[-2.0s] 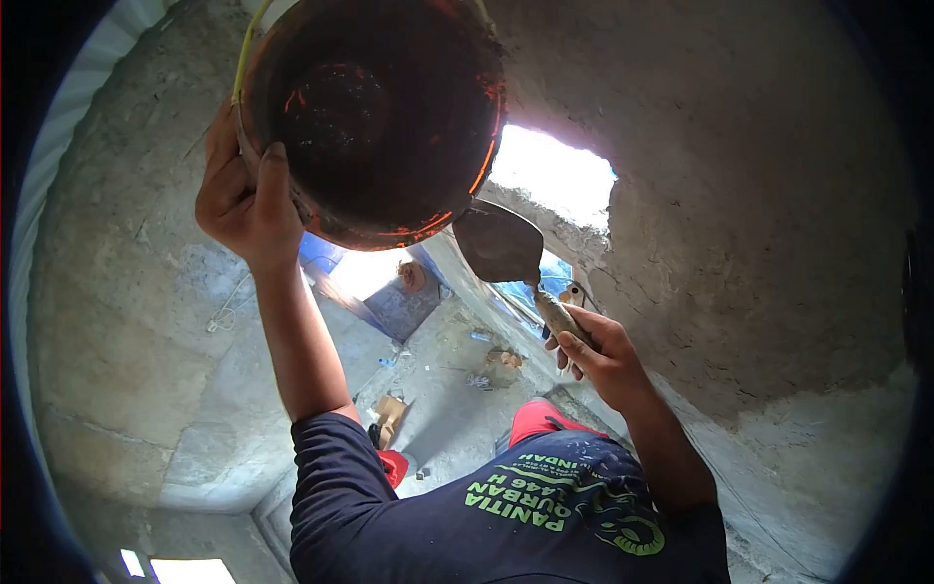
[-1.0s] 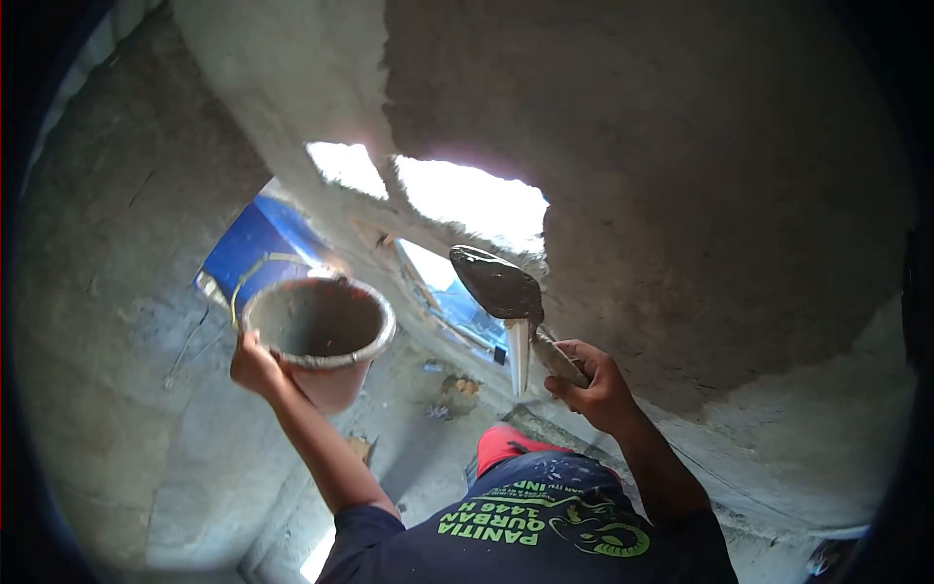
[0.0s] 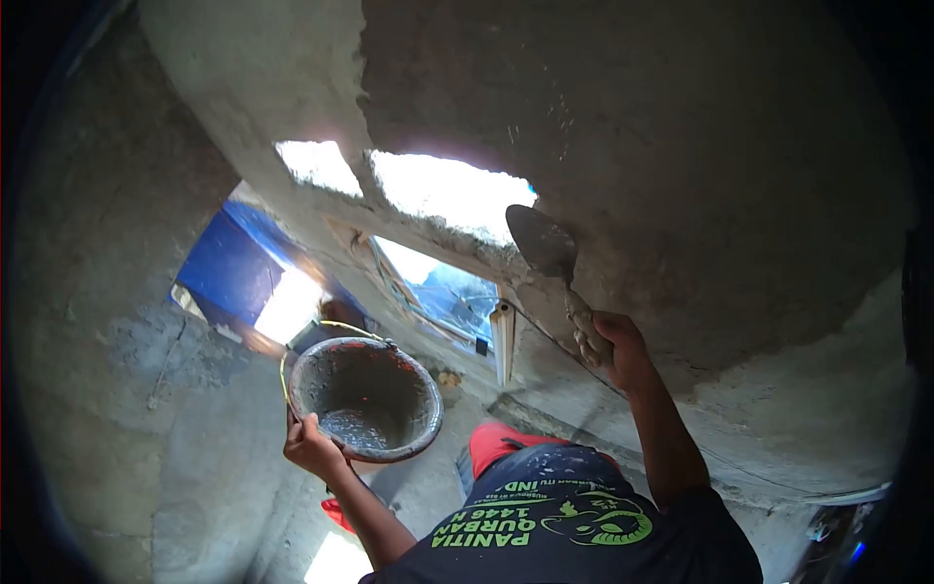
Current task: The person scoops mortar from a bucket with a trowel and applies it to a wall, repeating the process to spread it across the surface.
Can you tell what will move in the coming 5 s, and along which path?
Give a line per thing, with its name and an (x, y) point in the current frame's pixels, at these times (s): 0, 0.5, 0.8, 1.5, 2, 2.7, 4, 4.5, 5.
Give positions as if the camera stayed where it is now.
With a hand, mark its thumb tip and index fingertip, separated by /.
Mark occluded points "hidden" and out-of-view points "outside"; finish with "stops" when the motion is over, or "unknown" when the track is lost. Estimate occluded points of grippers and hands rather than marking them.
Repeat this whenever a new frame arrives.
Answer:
orange mortar bucket with yellow handle: (365, 399) (367, 397) (374, 407) (400, 388) (412, 374) (422, 371) (445, 347) (456, 357) (452, 367)
metal trowel with wooden handle: (556, 264) (589, 193) (586, 270) (595, 301) (587, 221) (621, 331) (578, 356) (588, 366) (578, 371)
left hand: (310, 421)/(311, 416) (309, 419)/(308, 411) (320, 421)/(317, 411) (344, 397)/(349, 397) (355, 378)/(360, 383) (363, 373)/(368, 377) (407, 344)/(408, 348) (421, 349)/(422, 352) (413, 361)/(413, 362)
right hand: (596, 315)/(575, 319) (596, 242)/(588, 260) (605, 331)/(602, 340) (618, 356)/(614, 372) (605, 281)/(608, 302) (635, 381)/(637, 396) (581, 411)/(593, 406) (592, 419)/(605, 410) (589, 424)/(598, 414)

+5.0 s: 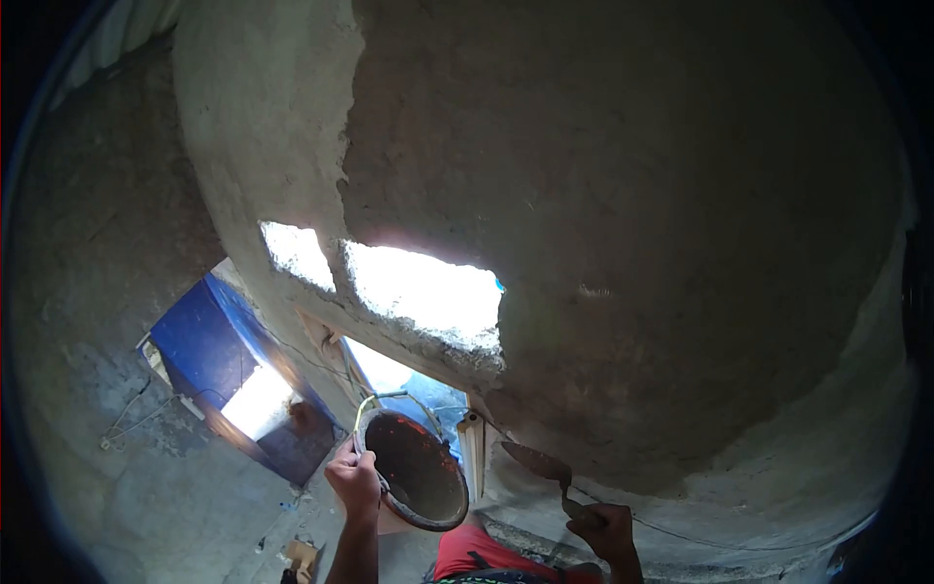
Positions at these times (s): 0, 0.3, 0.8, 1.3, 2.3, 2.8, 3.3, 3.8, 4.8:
orange mortar bucket with yellow handle: (410, 470) (415, 471) (428, 485) (395, 482) (397, 441) (361, 397) (360, 331) (355, 306) (327, 282)
metal trowel with wooden handle: (552, 476) (551, 484) (508, 262) (566, 430) (609, 435) (492, 487) (451, 450) (446, 430) (432, 415)
left hand: (368, 459)/(368, 461) (372, 456)/(372, 457) (380, 467)/(381, 470) (353, 471)/(352, 478) (350, 437)/(344, 441) (295, 396)/(290, 424) (294, 380)/(297, 396) (271, 373)/(280, 359) (235, 369)/(242, 326)
right hand: (567, 530)/(577, 519) (574, 534)/(583, 522) (526, 347)/(538, 351) (579, 490)/(584, 496) (619, 496)/(634, 475) (540, 524)/(538, 496) (494, 499)/(496, 469) (489, 482)/(491, 448) (478, 471)/(482, 437)

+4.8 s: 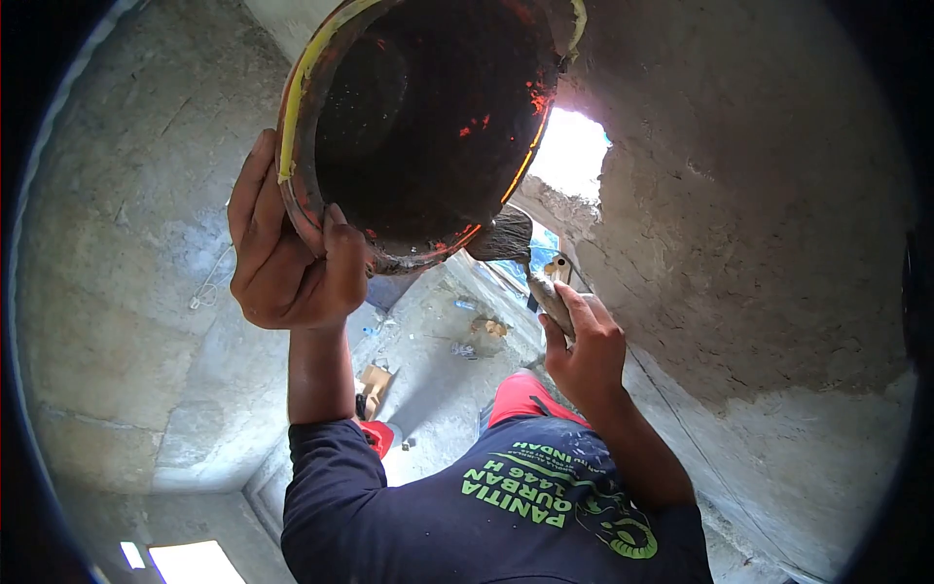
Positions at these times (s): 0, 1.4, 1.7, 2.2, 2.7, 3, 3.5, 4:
orange mortar bucket with yellow handle: (417, 124) (394, 86) (365, 86) (324, 90) (331, 178) (344, 228) (387, 256) (414, 270)
metal trowel with wooden handle: (518, 255) (501, 234) (504, 229) (502, 240) (511, 279) (530, 287) (577, 75) outside
left hand: (322, 214)/(329, 173) (287, 190)/(292, 158) (269, 178)/(272, 143) (232, 167)/(249, 176) (243, 168)/(229, 151) (270, 217)/(259, 206) (325, 255)/(309, 228) (349, 273)/(357, 283)
right hand: (550, 320)/(561, 287) (547, 308)/(559, 273) (551, 308)/(564, 272) (556, 318)/(568, 281) (572, 350)/(583, 315) (586, 358)/(597, 322) (636, 174)/(655, 136) (679, 98)/(650, 90)

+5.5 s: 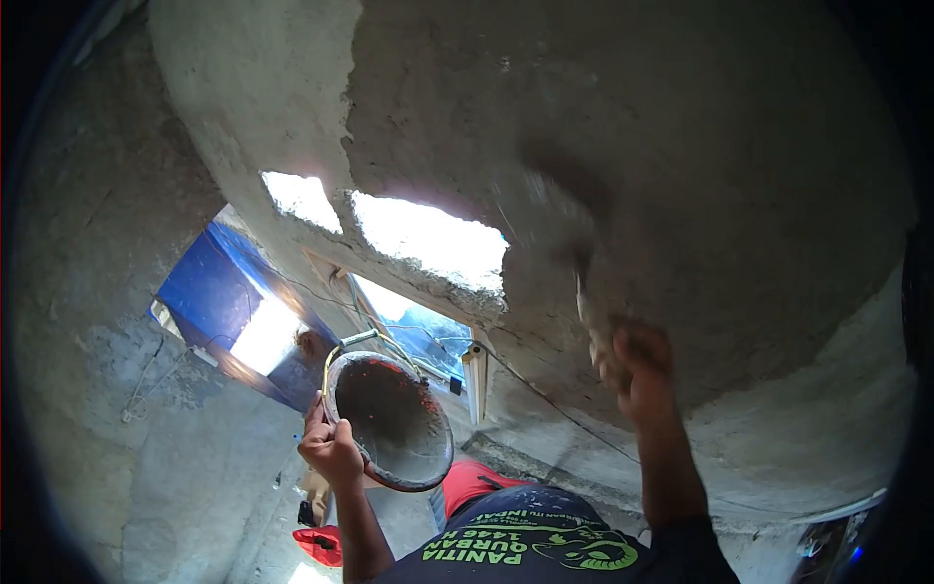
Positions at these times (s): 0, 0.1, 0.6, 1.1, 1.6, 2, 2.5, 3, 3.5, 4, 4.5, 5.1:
orange mortar bucket with yellow handle: (388, 420) (389, 422) (396, 424) (402, 425) (411, 439) (413, 429) (439, 413) (452, 412) (459, 431) (483, 446) (477, 443) (464, 426)
metal trowel with wooden handle: (569, 248) (571, 144) (583, 324) (580, 280) (592, 239) (592, 334) (646, 366) (554, 421) (555, 440) (561, 446) stops
left hand: (339, 426)/(340, 444) (343, 423)/(343, 438) (345, 436)/(342, 455) (350, 432)/(343, 449) (364, 437)/(357, 453) (367, 433)/(361, 448) (391, 409)/(386, 419) (416, 400)/(413, 407) (432, 415)/(433, 417) (451, 428)/(452, 433) (448, 439)/(446, 434) (427, 419)/(425, 424)
right hand: (618, 333)/(598, 329) (625, 252)/(601, 253) (614, 374)/(602, 381) (615, 329)/(603, 339) (639, 303)/(624, 317) (631, 379)/(622, 384) (673, 419)/(665, 413) (579, 465)/(575, 465) (569, 474)/(565, 487) (572, 481)/(565, 491) (572, 486)/(566, 499) (558, 489)/(569, 476)

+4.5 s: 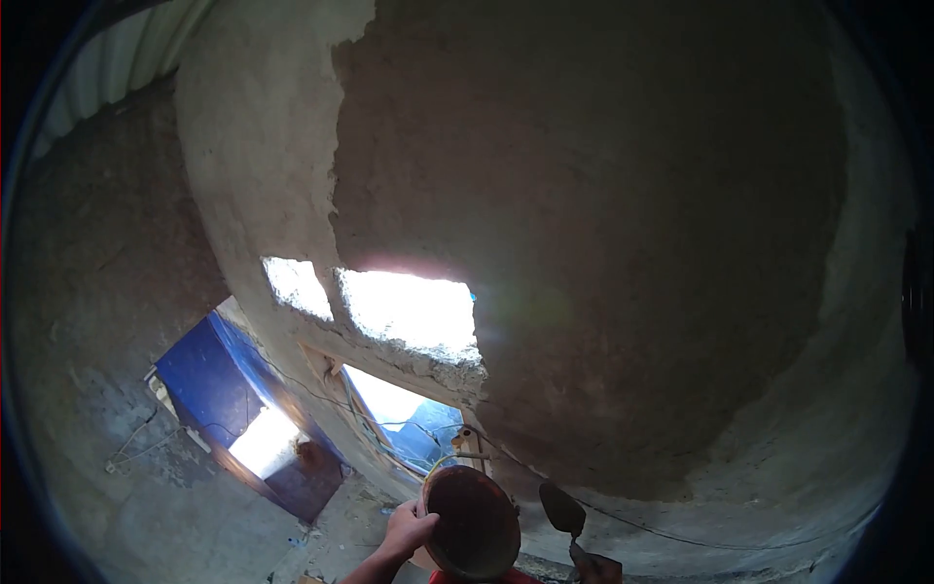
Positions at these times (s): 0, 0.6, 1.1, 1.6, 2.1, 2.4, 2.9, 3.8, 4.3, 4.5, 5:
orange mortar bucket with yellow handle: (468, 523) (446, 493) (408, 411) (391, 409) (358, 412) (343, 417) (329, 404) (328, 383) (346, 380) stops
metal trowel with wooden handle: (568, 523) (565, 522) (478, 507) (459, 490) (443, 483) (431, 477) (415, 472) (408, 469) (411, 464) stops
left hand: (434, 517)/(434, 514) (404, 483)/(402, 489) (354, 426)/(350, 435) (344, 428)/(343, 431) (325, 431)/(318, 436) (312, 451)/(307, 442) (306, 447)/(302, 455) (281, 451)/(278, 438) (291, 452)/(292, 435) (291, 451)/(290, 432) (287, 450)/(290, 442)
right hand: (584, 558)/(579, 574) (569, 566)/(581, 551) (510, 553)/(513, 527) (495, 541)/(492, 510) (482, 530)/(478, 501) (474, 524)/(469, 496) (457, 519)/(454, 491) (454, 512)/(448, 486) (453, 509)/(450, 484) stops

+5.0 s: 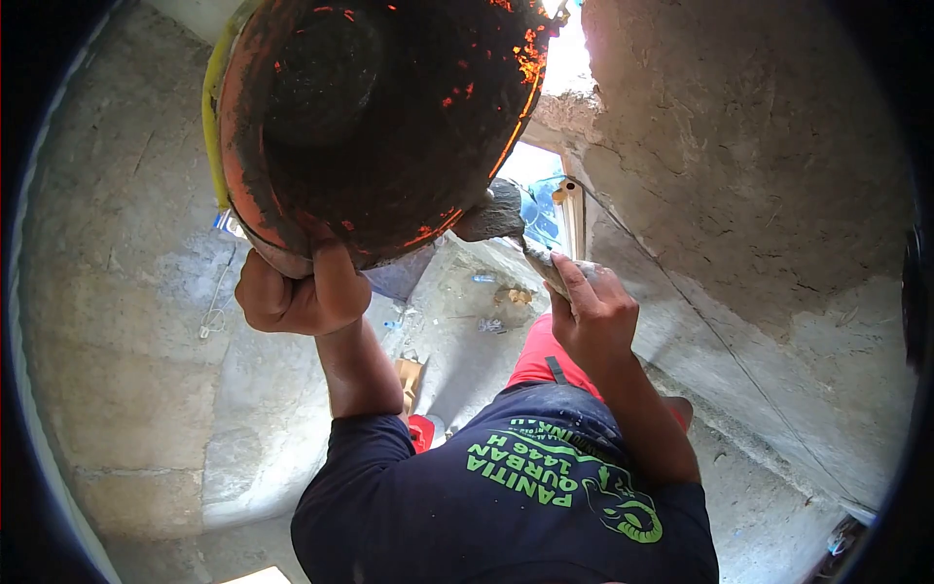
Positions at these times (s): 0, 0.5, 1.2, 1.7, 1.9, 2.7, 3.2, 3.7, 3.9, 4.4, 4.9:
orange mortar bucket with yellow handle: (379, 114) (382, 111) (365, 114) (360, 108) (355, 106) (335, 114) (326, 105) (326, 102) (335, 102) (339, 96) (356, 79)
metal trowel with wooden handle: (506, 226) (504, 226) (505, 221) (501, 215) (501, 214) (500, 215) (508, 216) (502, 217) (502, 217) (503, 211) (511, 207)
left hand: (311, 237)/(314, 225) (305, 238)/(299, 213) (292, 234)/(295, 214) (284, 234)/(289, 222) (281, 234)/(284, 218) (268, 244)/(267, 222) (257, 220)/(264, 247) (251, 216)/(262, 232) (257, 220)/(265, 230) (249, 236)/(261, 248) (269, 248)/(263, 230)

